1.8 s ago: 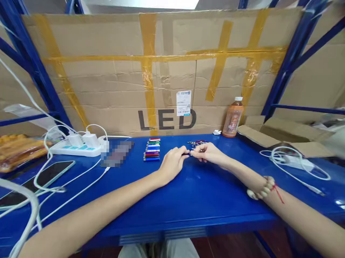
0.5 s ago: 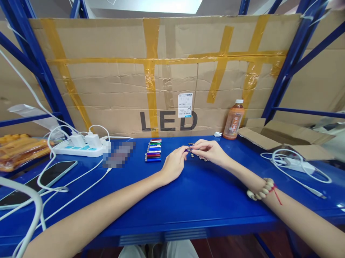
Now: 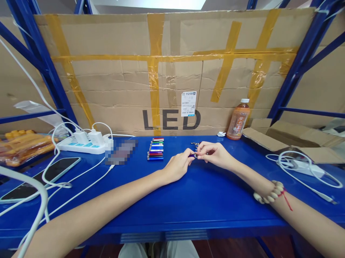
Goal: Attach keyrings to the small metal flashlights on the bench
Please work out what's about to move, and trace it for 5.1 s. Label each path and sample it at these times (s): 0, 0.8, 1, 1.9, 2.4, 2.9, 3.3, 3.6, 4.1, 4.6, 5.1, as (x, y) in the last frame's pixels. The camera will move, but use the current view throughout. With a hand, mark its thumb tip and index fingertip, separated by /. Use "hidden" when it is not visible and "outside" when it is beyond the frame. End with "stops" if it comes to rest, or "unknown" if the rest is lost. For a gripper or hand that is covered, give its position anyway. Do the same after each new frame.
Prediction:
small blue metal flashlight: (192, 156) (190, 155) (190, 155) (191, 152) (190, 148) (190, 150) stops
small metal keyring: (196, 156) (194, 154) (194, 154) (194, 150) (193, 147) (193, 148) (194, 150) stops
left hand: (193, 158)/(195, 158) (192, 157)/(192, 157) (192, 157)/(191, 158) (192, 154)/(193, 157) (190, 149)/(193, 151) (192, 152)/(194, 153) (191, 152)/(194, 153) (192, 153)/(194, 154) stops
right hand: (197, 157)/(199, 159) (194, 154)/(200, 158) (192, 153)/(201, 158) (192, 151)/(198, 157) (194, 148)/(191, 147) (194, 150)/(192, 149) stops

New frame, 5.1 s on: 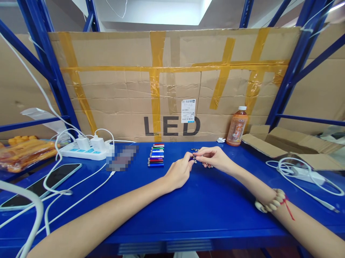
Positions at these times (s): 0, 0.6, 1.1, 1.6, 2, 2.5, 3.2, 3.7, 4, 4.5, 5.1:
left hand: (193, 161)/(194, 162) (195, 163)/(194, 165) (195, 167)/(194, 168) (194, 162)/(194, 163) (193, 160)/(195, 154) (190, 157)/(193, 152) (191, 157)/(194, 150) (190, 157)/(193, 154) (193, 158)/(195, 159) (194, 163)/(197, 162) (193, 162)/(198, 158)
right hand: (196, 159)/(193, 157) (197, 162)/(197, 161) (197, 167)/(202, 166) (192, 161)/(195, 162) (193, 158)/(192, 158) (194, 156)/(190, 154) (195, 155)/(192, 152) (194, 155)/(190, 152) (196, 157)/(192, 154) (197, 165)/(198, 163) (195, 164)/(199, 163)

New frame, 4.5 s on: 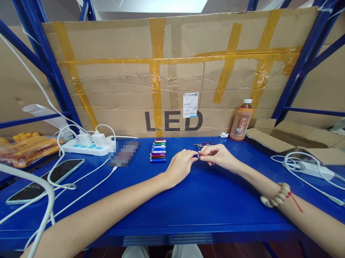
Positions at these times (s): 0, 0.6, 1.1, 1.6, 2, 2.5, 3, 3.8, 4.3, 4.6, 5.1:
small blue metal flashlight: (196, 156) (195, 155) (194, 154) (191, 150) (193, 152) (196, 155) (196, 158) (194, 157) (194, 153) (194, 150) (192, 152)
small metal keyring: (199, 156) (198, 155) (197, 153) (195, 148) (197, 151) (199, 155) (199, 157) (198, 157) (198, 151) (197, 150) hidden
left hand: (197, 158)/(200, 157) (196, 157)/(200, 153) (195, 156)/(200, 150) (193, 151)/(196, 148) (195, 154)/(199, 153) (196, 157)/(199, 157) (197, 159)/(199, 159) (196, 159)/(196, 159) (196, 155)/(199, 147) (196, 154)/(199, 146) (195, 152)/(197, 155)
right hand: (199, 160)/(200, 158) (198, 159)/(201, 158) (195, 155)/(200, 158) (196, 149)/(196, 147) (199, 154)/(198, 153) (201, 158)/(202, 159) (200, 159)/(203, 162) (198, 158)/(204, 162) (198, 152)/(199, 155) (198, 152)/(198, 153) (203, 141)/(206, 145)

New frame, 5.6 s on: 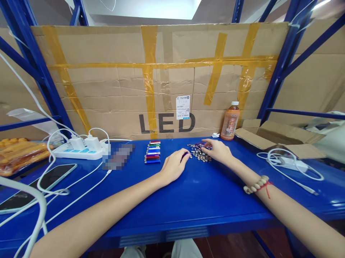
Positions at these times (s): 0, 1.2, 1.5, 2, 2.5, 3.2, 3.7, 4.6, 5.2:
small metal keyring: hidden hidden hidden (201, 148) (191, 152) (192, 155) (192, 156) (191, 156) (191, 159)
right hand: (202, 148)/(201, 143) (201, 151)/(199, 147) (203, 151)/(199, 149) (200, 149)/(200, 145) (191, 152)/(190, 151) (188, 157)/(186, 159) (187, 158)/(189, 162) (188, 156)/(188, 160) (187, 164)/(189, 166)

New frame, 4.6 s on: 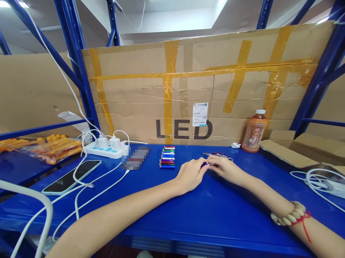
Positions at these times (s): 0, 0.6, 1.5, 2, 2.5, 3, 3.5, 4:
left hand: (209, 166)/(208, 165) (209, 166)/(207, 167) (206, 164)/(206, 165) (203, 160)/(205, 161) (206, 164)/(208, 164) (207, 164)/(210, 164) (208, 166)/(212, 165) (207, 168)/(206, 173)
right hand: (205, 165)/(204, 169) (204, 174)/(206, 175) (204, 173)/(206, 172) (206, 163)/(203, 160) (207, 161)/(205, 159) (207, 162)/(205, 156) (211, 165)/(211, 166) (212, 166)/(214, 169)

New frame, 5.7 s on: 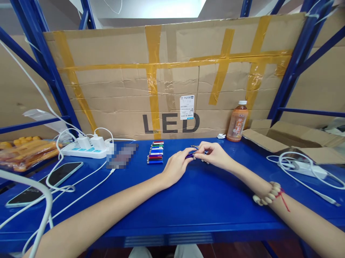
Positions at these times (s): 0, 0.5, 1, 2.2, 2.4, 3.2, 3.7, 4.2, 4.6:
left hand: (192, 158)/(197, 150) (189, 155)/(193, 155) (190, 156)/(190, 163) (190, 156)/(194, 157) (192, 157)/(195, 157) (192, 160)/(195, 160) (190, 159)/(192, 158) stops

